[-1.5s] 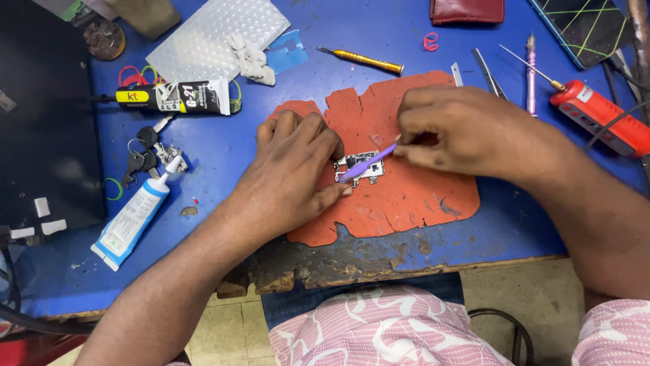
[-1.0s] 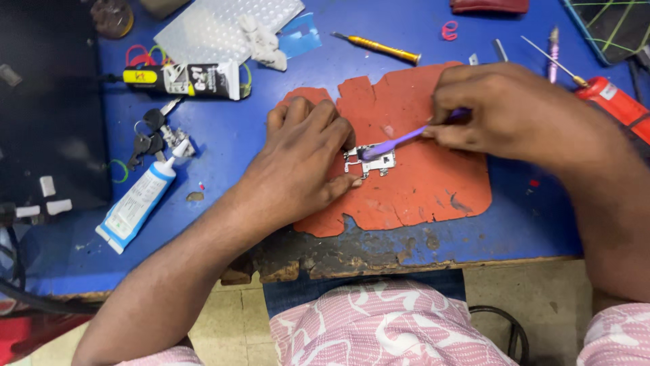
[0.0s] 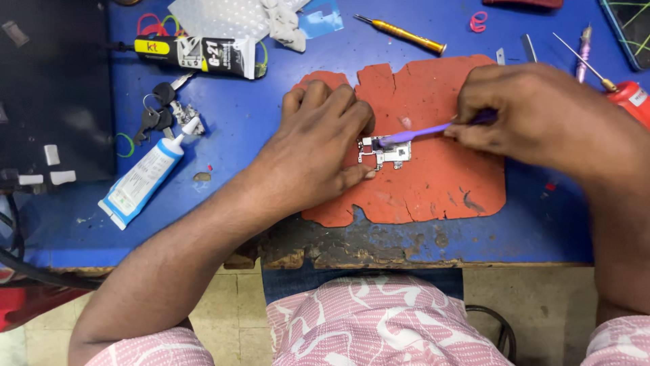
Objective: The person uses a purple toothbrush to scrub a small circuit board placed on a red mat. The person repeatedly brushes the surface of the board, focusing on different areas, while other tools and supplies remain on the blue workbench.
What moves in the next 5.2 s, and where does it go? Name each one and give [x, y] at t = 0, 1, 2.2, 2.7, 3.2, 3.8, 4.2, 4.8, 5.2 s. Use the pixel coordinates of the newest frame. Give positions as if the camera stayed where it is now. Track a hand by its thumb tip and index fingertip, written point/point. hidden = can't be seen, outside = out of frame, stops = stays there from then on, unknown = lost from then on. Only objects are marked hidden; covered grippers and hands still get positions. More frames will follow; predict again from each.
purple toothbrush: [425, 132] [436, 135] [417, 145] [481, 56] [462, 104] [421, 138] [442, 137] [415, 142] [425, 132]
left hand: [367, 176]/[365, 127] [371, 177]/[368, 129] [368, 178]/[361, 132] [374, 172]/[364, 143] [365, 127]/[366, 119] [354, 122]/[357, 109] [362, 165]/[372, 128] [345, 149]/[371, 137] [346, 146]/[370, 137]
right hand: [452, 140]/[466, 125] [461, 147]/[472, 129] [457, 154]/[467, 139] [513, 67]/[525, 57] [487, 97]/[499, 75] [467, 141]/[478, 123] [475, 134]/[479, 118] [457, 145]/[464, 131] [460, 130]/[468, 118]

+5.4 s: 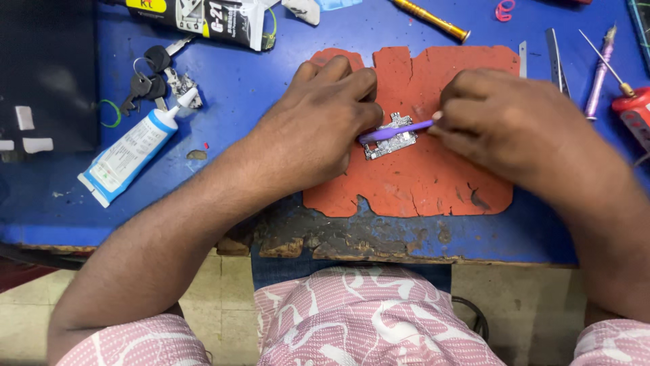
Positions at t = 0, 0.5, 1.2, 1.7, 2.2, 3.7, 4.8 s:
purple toothbrush: [402, 129] [428, 113] [405, 128] [426, 115] [401, 129] [435, 125] [397, 128]
right hand: [448, 141]/[460, 128] [476, 125]/[469, 105] [478, 126]/[447, 119] [479, 118]/[469, 100] [473, 133]/[448, 122] [482, 127]/[468, 108] [468, 128]/[445, 121]

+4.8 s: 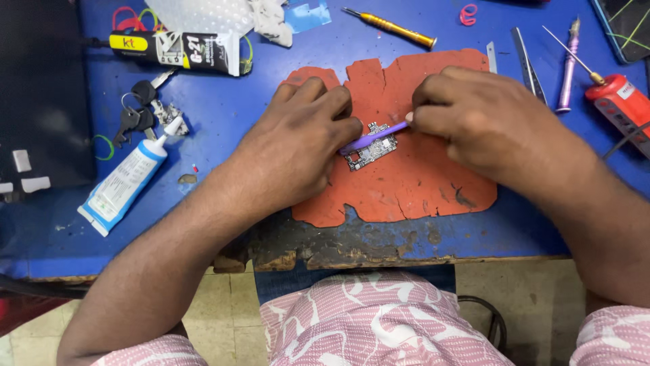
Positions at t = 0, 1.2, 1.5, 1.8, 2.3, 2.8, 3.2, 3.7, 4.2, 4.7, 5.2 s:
purple toothbrush: [380, 135] [394, 129] [403, 125] [412, 124] [392, 144] [410, 134] [391, 148] [408, 135] [467, 37] [450, 44] [446, 42]
left hand: [326, 153]/[354, 132] [329, 148]/[350, 138] [325, 150]/[351, 136] [326, 151]/[349, 136] [333, 143]/[359, 129] [327, 148]/[351, 137] [328, 145]/[351, 136] [327, 147]/[352, 134] [324, 133]/[341, 120] stops
right hand: [449, 130]/[425, 125] [451, 127]/[430, 121] [459, 126]/[444, 117] [462, 126]/[449, 107] [465, 134]/[432, 131] [459, 128]/[446, 119] [460, 141]/[432, 133] [464, 127]/[442, 118] [493, 51]/[487, 44] [485, 37]/[475, 36] [484, 42]/[476, 31]

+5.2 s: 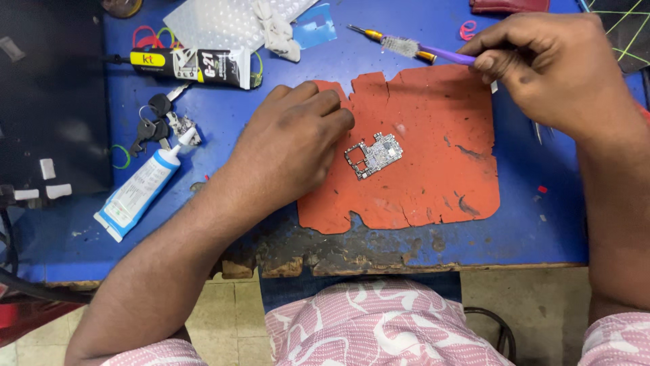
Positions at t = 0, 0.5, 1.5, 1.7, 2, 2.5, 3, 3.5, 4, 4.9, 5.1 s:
purple toothbrush: [447, 55] [440, 60] [446, 81] [440, 95] [399, 140] [411, 129] [394, 139] [398, 141] [394, 134] [417, 125] [395, 147]
left hand: [331, 140]/[343, 128] [330, 142]/[345, 129] [331, 144]/[343, 132] [330, 142]/[342, 131] [329, 141]/[342, 130] [333, 154]/[353, 141] [336, 157]/[355, 148] [335, 157]/[357, 145] [333, 156]/[356, 145] [334, 154]/[357, 143] [337, 154]/[358, 139]
right hand: [483, 54]/[476, 44] [470, 66]/[465, 48] [471, 75]/[472, 61] [467, 85]/[464, 69] [450, 119]/[434, 112] [449, 108]/[443, 99] [439, 120]/[426, 113] [436, 122]/[422, 113] [435, 115]/[422, 109] [450, 101]/[442, 92] [440, 126]/[426, 120]

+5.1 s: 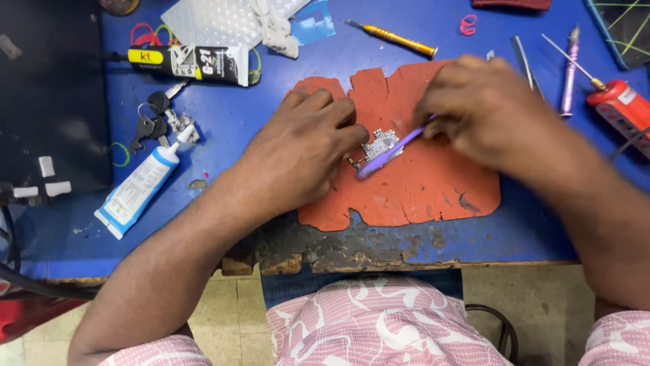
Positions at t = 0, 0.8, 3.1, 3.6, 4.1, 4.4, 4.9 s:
purple toothbrush: [396, 148] [422, 133] hidden hidden hidden [449, 74] [431, 137]
small circuit board: [377, 151] [378, 156] [399, 152] [400, 151] [400, 158] [387, 157] [388, 157]
left hand: [338, 155]/[359, 141] [336, 156]/[361, 141] [366, 141]/[389, 129] [367, 143]/[390, 129] [370, 147]/[391, 133] [351, 157]/[370, 142] [359, 167]/[370, 150]
right hand: [441, 128]/[427, 122] [461, 115]/[448, 101] unknown

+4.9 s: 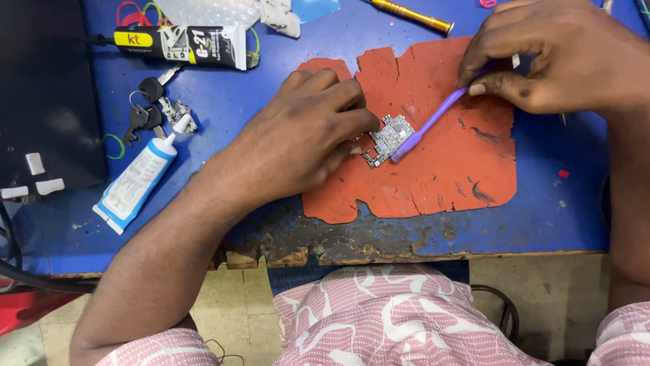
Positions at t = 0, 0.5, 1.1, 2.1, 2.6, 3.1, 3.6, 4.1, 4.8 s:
purple toothbrush: [435, 118] [429, 109] [420, 123] [427, 101] [404, 115] [417, 107] [417, 109] [413, 120] [415, 122]
left hand: [355, 152]/[367, 132] [349, 152]/[359, 131] [337, 120]/[347, 110] [326, 118]/[346, 101] [341, 113]/[341, 100] [347, 107]/[331, 96] [354, 95]/[332, 92] stops
right hand: [485, 92]/[474, 75] [487, 74]/[468, 64] [481, 95]/[461, 87] [491, 77]/[475, 67] [468, 85]/[456, 82] [483, 80]/[468, 76] [483, 85]/[466, 79] [480, 86]/[464, 86] [483, 89]/[467, 88]

